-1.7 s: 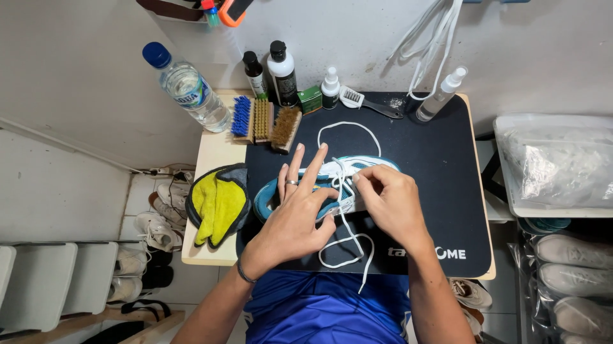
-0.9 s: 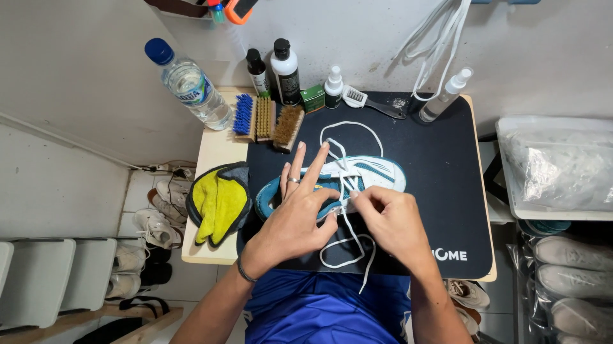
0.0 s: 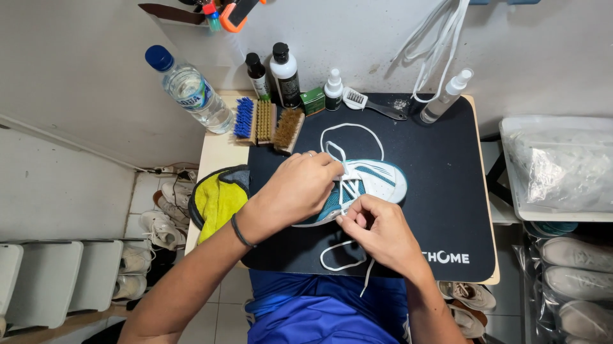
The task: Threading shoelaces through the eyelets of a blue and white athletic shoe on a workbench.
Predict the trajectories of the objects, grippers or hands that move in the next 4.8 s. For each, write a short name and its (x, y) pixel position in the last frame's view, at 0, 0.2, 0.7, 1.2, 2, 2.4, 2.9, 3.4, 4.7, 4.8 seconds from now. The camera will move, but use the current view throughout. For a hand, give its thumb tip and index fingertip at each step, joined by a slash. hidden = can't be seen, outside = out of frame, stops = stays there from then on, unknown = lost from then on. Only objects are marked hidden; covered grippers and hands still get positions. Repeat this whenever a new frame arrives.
white shoelace: (346, 194) (346, 190) (345, 182) (346, 181) (347, 195) (346, 196) (349, 195) (349, 195) (349, 186) (349, 185)
left hand: (332, 184)/(336, 176) (331, 178)/(332, 177) (330, 178)/(328, 171) (331, 174)/(329, 173) (335, 185)/(339, 183) (336, 187)/(342, 184) (338, 196)/(336, 195) (336, 197)/(336, 196) (314, 191)/(302, 189) (313, 194)/(301, 186)
right hand: (341, 219)/(350, 226) (352, 191)/(352, 198) (343, 186)/(347, 192) (360, 180)/(360, 194) (339, 217)/(345, 219) (335, 221)/(347, 214) (341, 209)/(341, 212) (338, 214)/(344, 213) (348, 209)/(349, 222) (349, 208)/(350, 221)

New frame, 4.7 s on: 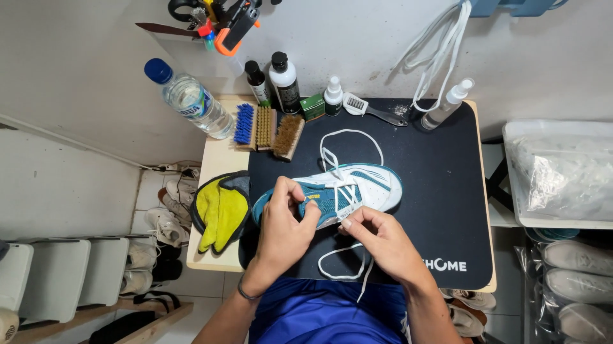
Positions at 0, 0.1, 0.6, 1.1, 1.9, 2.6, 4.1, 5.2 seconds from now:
blue and white athletic shoe: (328, 197) (328, 196) (323, 200) (321, 213) (318, 216) (319, 213) (322, 224) (322, 224)
white shoelace: (345, 198) (345, 197) (343, 194) (338, 187) (337, 189) (333, 187) (345, 209) (343, 203)
left hand: (310, 203)/(298, 202) (309, 206)/(298, 198) (310, 201)/(305, 199) (319, 214)/(314, 207) (322, 221)/(315, 187) (317, 204)/(307, 178) (337, 190)/(321, 180) (354, 186)/(324, 171)
right hand: (344, 221)/(345, 234) (345, 220)/(346, 233) (363, 188)/(359, 202) (345, 143)/(337, 149) (341, 128)/(343, 114) (328, 192)/(324, 191) (353, 250)/(361, 231) (343, 227)/(348, 233)

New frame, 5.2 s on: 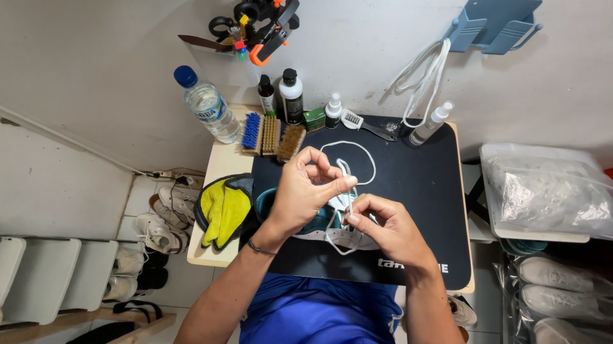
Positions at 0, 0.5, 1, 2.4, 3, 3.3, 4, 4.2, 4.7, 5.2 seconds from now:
white shoelace: (347, 196) (343, 197) (348, 194) (338, 203) (337, 206) (337, 205) (336, 204) (336, 202) (335, 200) (331, 192)
left hand: (357, 180)/(332, 168) (347, 159)/(320, 153) (356, 197)/(337, 172) (315, 203)/(306, 181) (310, 205)/(302, 183) (311, 208)/(305, 185) (309, 213)/(307, 185) (311, 210)/(310, 182) (314, 217)/(310, 181) (317, 206)/(328, 196)
right hand: (346, 216)/(350, 223) (349, 240)/(359, 245) (357, 181)/(350, 182) (338, 222)/(334, 223) (333, 226)/(338, 236) (334, 226)/(338, 230) (327, 220)/(337, 222) (330, 221)/(334, 223) (330, 213)/(330, 214) (350, 163)/(345, 162)

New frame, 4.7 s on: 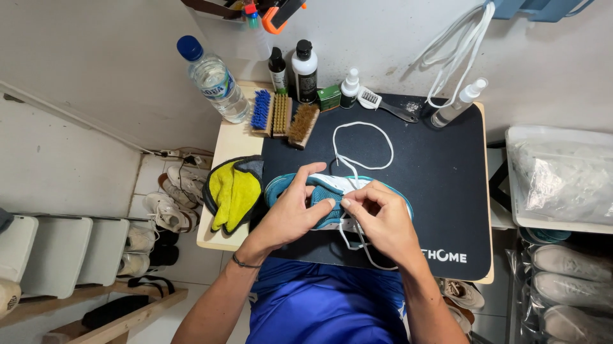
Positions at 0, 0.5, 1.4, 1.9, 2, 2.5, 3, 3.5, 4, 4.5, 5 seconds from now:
white shoelace: (351, 188) (348, 181) (348, 182) (348, 180) (348, 181) (347, 171) (346, 163) (346, 165) (349, 166) (355, 164) (363, 162)
left hand: (329, 206)/(324, 167) (332, 196)/(344, 184) (326, 182)/(333, 172) (324, 177)/(328, 168) (327, 179)/(329, 168) (338, 192)/(342, 183) (334, 186)/(338, 187) (331, 180)/(332, 186) (330, 175)/(334, 180) (342, 171)/(342, 166) (359, 172)/(360, 172)
right hand: (346, 202)/(345, 202) (371, 149)/(365, 148) (355, 157)/(355, 156) (348, 195)/(344, 186) (350, 190)/(349, 188) (356, 137)/(356, 137) (364, 137)/(365, 138) (362, 148)/(361, 146) (372, 145)/(378, 139) (382, 140)/(393, 135) (380, 116)/(394, 113)

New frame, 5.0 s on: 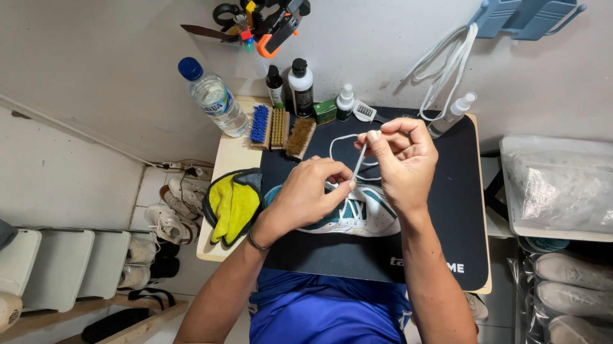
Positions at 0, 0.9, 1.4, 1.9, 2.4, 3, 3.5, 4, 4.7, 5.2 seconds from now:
white shoelace: (355, 175) (354, 172) (362, 178) (355, 193) (360, 197) (363, 189) (362, 198) (350, 185) (347, 172) (346, 174)
left hand: (352, 184)/(353, 185) (358, 144)/(347, 119) (354, 147)/(338, 128) (344, 153)/(325, 139) (367, 205)/(349, 185) (346, 197)/(345, 183) (346, 177)/(346, 181) (330, 189)/(331, 180) (321, 179)/(326, 179) (317, 177)/(321, 185)
right hand: (370, 131)/(384, 128) (351, 160)/(368, 150) (369, 204)/(382, 195) (374, 235)/(378, 228) (382, 187)/(365, 204) (372, 185)/(365, 193) (372, 201)/(363, 199) (347, 197)/(347, 196) (335, 196)/(335, 202) (333, 189)/(333, 202)

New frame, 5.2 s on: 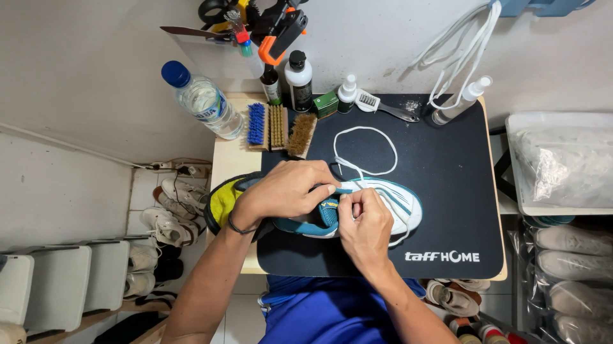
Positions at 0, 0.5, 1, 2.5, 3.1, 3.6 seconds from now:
white shoelace: (360, 178) (353, 181) (353, 185) (349, 171) (349, 173) (353, 177)
left hand: (332, 187)/(335, 193) (319, 176)/(330, 172) (339, 184)/(341, 188) (342, 160)/(334, 169) (342, 206)/(319, 193) (335, 220)/(333, 188)
right hand: (348, 194)/(349, 208) (347, 184)/(351, 191) (358, 136)/(351, 139) (344, 188)/(353, 189) (346, 180)/(348, 190) (351, 181)/(367, 167)

